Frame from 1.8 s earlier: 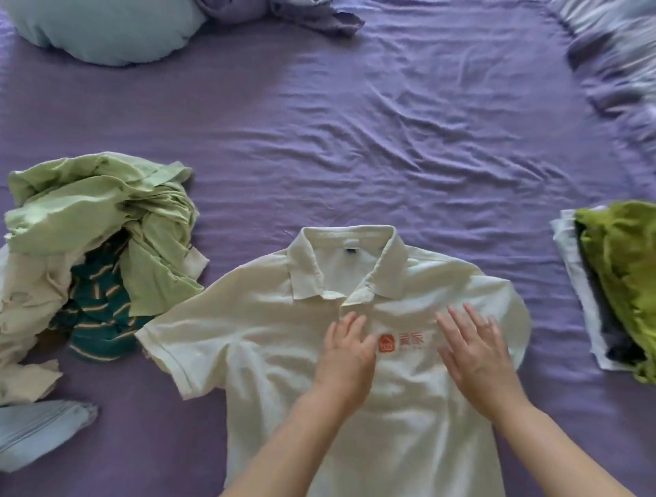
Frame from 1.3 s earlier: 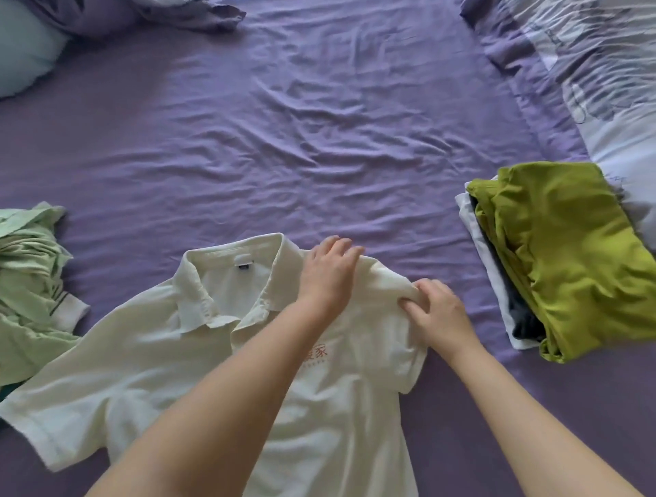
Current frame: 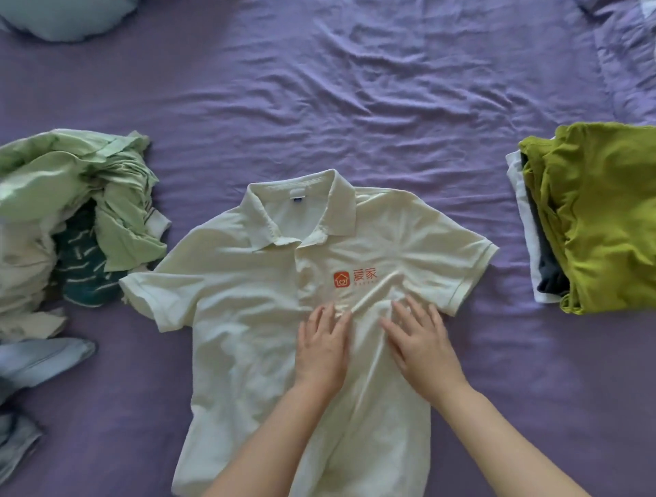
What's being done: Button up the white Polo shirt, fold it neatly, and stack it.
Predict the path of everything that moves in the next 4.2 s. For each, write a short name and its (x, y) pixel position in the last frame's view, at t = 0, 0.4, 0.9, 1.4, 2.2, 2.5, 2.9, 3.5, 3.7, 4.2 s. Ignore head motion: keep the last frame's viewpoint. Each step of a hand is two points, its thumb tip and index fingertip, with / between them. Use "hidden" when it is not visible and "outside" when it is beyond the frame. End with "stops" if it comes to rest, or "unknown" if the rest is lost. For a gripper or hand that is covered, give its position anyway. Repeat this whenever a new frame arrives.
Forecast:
white polo shirt: (311, 343) (306, 352) (306, 370) (315, 375) (314, 407) (293, 424) (290, 418) (301, 413) (303, 415) (312, 379)
left hand: (344, 331)/(348, 304) (331, 411)/(336, 386) (344, 479)/(351, 445) outside/(374, 484) (202, 477)/(193, 475) outside outside outside outside/(188, 494) outside/(306, 491)
right hand: (400, 349)/(391, 323) (399, 429)/(409, 396) (436, 496)/outside outside (255, 496)/(246, 460) outside/(252, 464) outside/(288, 468) outside/(302, 495) outside outside

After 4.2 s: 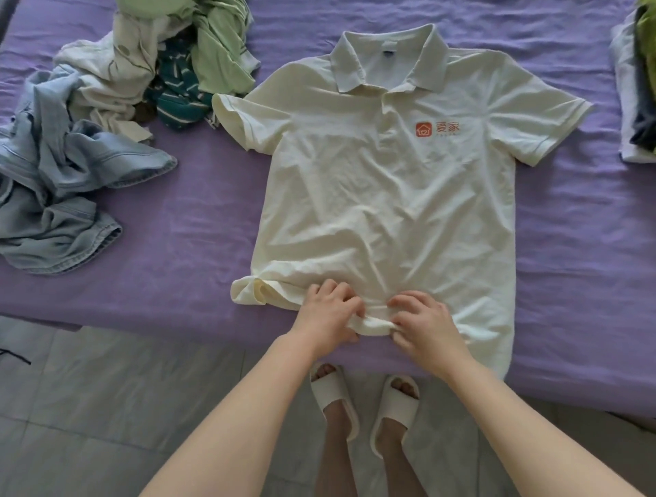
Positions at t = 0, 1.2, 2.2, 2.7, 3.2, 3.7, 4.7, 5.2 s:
white polo shirt: (387, 200) (388, 202) (385, 201) (366, 166) (365, 145) (354, 137) (380, 162) (387, 170)
left hand: (360, 330)/(362, 308) (365, 337)/(349, 350) (289, 176)/(254, 160) (252, 109)/(249, 115) (244, 106)/(247, 101) (234, 94)/(237, 100) (324, 122)/(314, 94) (444, 124)/(434, 102)
right hand: (394, 346)/(394, 335) (418, 361)/(405, 352) (339, 215)/(337, 188) (295, 131)/(299, 109) (299, 67)/(293, 55) (288, 70)/(287, 50) (340, 132)/(342, 139) (486, 135)/(484, 111)

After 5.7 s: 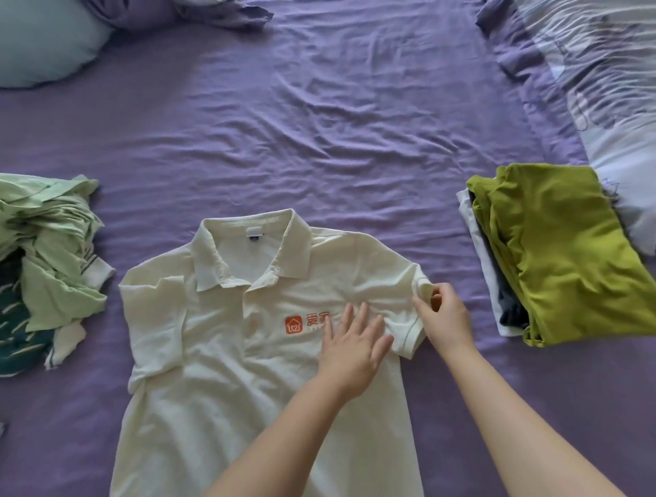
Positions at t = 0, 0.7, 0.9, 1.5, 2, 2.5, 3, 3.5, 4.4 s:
white polo shirt: (272, 395) (267, 392) (266, 403) (260, 447) (261, 444) (262, 439) (252, 438) (236, 371) (255, 321)
left hand: (386, 333)/(379, 308) (292, 314)/(304, 318) (289, 369)/(282, 353) outside outside outside outside (153, 343)/(151, 356) (213, 276)/(227, 266)
right hand: (413, 297)/(425, 299) (326, 325)/(332, 287) (315, 339)/(324, 298) outside outside outside outside (254, 347)/(255, 350) (296, 275)/(285, 255)

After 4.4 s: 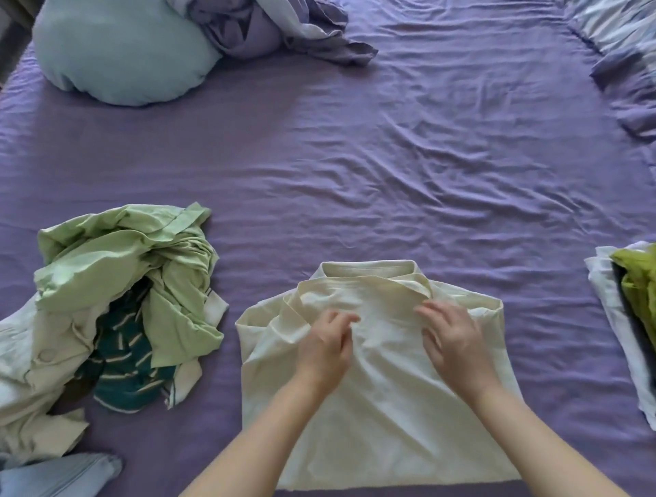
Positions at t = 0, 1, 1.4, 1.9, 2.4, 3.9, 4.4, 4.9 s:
white polo shirt: (381, 381) (383, 373) (382, 369) (392, 378) (397, 397) (477, 389) (502, 439) outside
left hand: (345, 330)/(356, 319) (403, 339)/(413, 320) (403, 292)/(400, 259) (274, 362)/(224, 345) (263, 328)/(309, 322) (430, 414)/(399, 360) (435, 470)/(424, 475) outside
right hand: (431, 338)/(420, 315) (464, 336)/(473, 302) (457, 357)/(459, 323) (332, 374)/(336, 341) (277, 353)/(294, 309) (502, 406)/(534, 367) (525, 471)/(533, 466) outside

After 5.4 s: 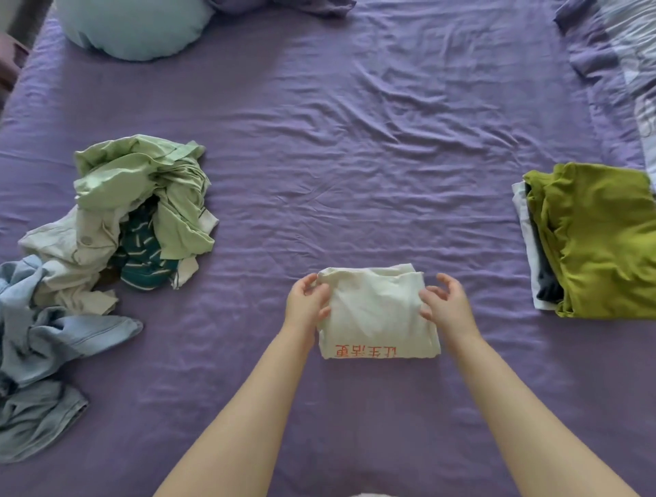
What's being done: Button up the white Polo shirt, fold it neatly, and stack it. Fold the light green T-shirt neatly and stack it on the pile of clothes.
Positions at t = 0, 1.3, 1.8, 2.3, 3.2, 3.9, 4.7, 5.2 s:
white polo shirt: (376, 313) outside outside (625, 227) (635, 242) stops
light green T-shirt: (152, 184) (152, 184) (152, 184) (152, 184) (152, 184) (152, 184) (82, 161) outside
left hand: (329, 286)/(319, 276) (584, 179)/(582, 208) (623, 243)/(615, 212) (591, 240)/(577, 202) (327, 278)/(319, 276) (87, 228)/(96, 225) outside unknown
right hand: (421, 291)/(434, 275) outside (637, 238)/(634, 219) (598, 231)/(624, 212) (364, 269)/(363, 245) (121, 243)/(133, 228) (67, 150)/(74, 122) outside

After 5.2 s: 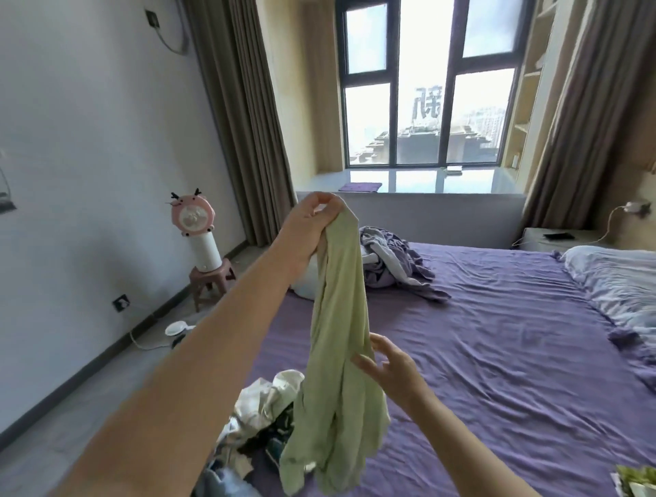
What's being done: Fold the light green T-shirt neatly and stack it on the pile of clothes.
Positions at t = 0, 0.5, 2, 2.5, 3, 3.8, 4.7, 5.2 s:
light green T-shirt: (338, 364) (385, 438) (410, 414) (426, 413) (452, 456) outside (435, 435) (460, 462)
left hand: (338, 204)/(340, 205) (363, 204)/(360, 206) (405, 299)/(418, 310) (436, 317)/(443, 329) (460, 393)/(454, 396) (442, 385)/(459, 385) (375, 327)/(379, 335) (458, 365)/(484, 371)
right hand: (351, 361)/(356, 338) (428, 414)/(443, 394) (484, 352)/(475, 355) (461, 373)/(466, 353) (501, 347)/(486, 342) (459, 435)/(464, 409) (562, 353)/(555, 360) (473, 359)/(453, 344)

